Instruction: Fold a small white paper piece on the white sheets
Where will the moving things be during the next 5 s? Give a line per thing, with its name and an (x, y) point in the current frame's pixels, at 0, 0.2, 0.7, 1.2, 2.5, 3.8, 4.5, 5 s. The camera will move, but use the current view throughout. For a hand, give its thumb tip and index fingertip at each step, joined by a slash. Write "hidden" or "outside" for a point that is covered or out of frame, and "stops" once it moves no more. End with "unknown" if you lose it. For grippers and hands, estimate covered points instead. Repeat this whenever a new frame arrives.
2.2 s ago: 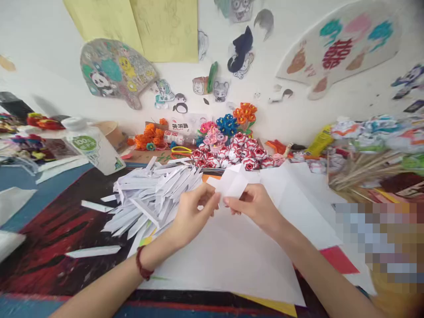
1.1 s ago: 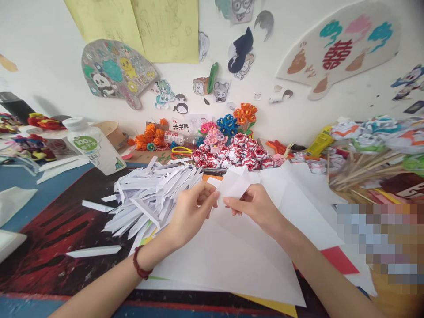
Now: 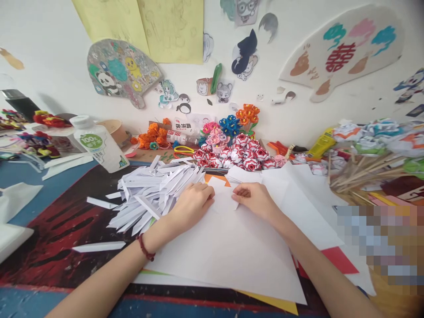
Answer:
left hand: (211, 199)/(212, 200) (213, 200)/(214, 199) (214, 202)/(214, 204) (216, 208)/(215, 210) (212, 211)/(213, 214) (209, 208)/(210, 210) (212, 202)/(212, 204) (216, 203)/(217, 205)
right hand: (233, 197)/(232, 197) (234, 199)/(230, 197) (235, 196)/(229, 198) (234, 196)/(231, 202) (240, 202)/(235, 208) (244, 204)/(227, 200) (239, 198)/(231, 195) (227, 203)/(228, 205)

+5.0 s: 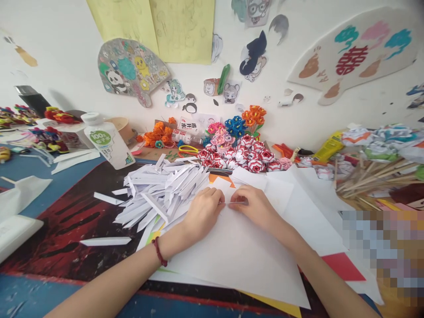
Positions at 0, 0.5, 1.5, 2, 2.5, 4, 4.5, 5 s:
small white paper piece: (228, 202) (230, 209) (227, 182) (230, 203) stops
left hand: (222, 203)/(222, 205) (222, 203)/(222, 208) (228, 196)/(224, 201) (219, 203)/(218, 206) (217, 204)/(221, 205) (218, 200)/(220, 204) (218, 200)/(222, 203) (221, 207)/(223, 207)
right hand: (232, 204)/(233, 205) (234, 205)/(236, 208) (233, 194)/(234, 196) (238, 206)/(239, 205) (242, 204)/(238, 204) (240, 206)/(241, 206) (242, 202)/(238, 202) (242, 200)/(239, 208)

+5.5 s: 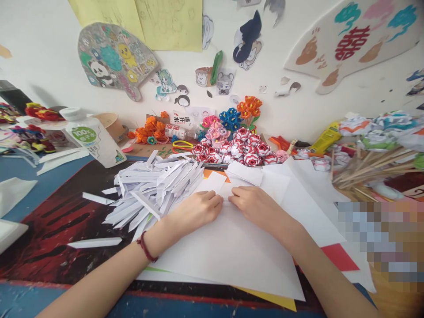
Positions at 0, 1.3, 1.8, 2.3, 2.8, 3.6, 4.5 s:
left hand: (216, 206)/(215, 207) (213, 208)/(213, 211) (218, 200)/(211, 202) (220, 199)/(219, 197) (222, 198)/(221, 200) (210, 195)/(216, 202) (211, 193)/(212, 195)
right hand: (237, 200)/(238, 208) (242, 202)/(233, 209) (238, 200)/(230, 203) (231, 200)/(229, 197) (227, 201)/(228, 201) (234, 199)/(230, 200) (228, 198)/(228, 199)

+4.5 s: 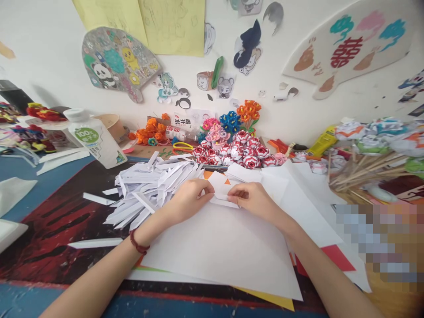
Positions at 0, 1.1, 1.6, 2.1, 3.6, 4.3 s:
left hand: (211, 194)/(213, 197) (219, 190)/(218, 195) (218, 191)/(220, 196) (219, 190)/(221, 197) (219, 201)/(219, 203) (218, 200)/(219, 203)
right hand: (228, 199)/(228, 200) (226, 196)/(226, 202) (226, 195)/(225, 202) (227, 196)/(226, 202) (229, 198)/(227, 203) (235, 200)/(236, 203)

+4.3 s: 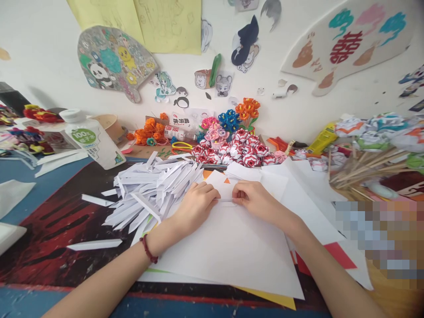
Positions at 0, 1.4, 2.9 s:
small white paper piece: (225, 201) (223, 200) (207, 185)
left hand: (217, 200)/(219, 202) (220, 200)/(210, 203) (194, 187)/(195, 188)
right hand: (235, 199)/(236, 202) (229, 198)/(231, 204) (237, 191)/(233, 193)

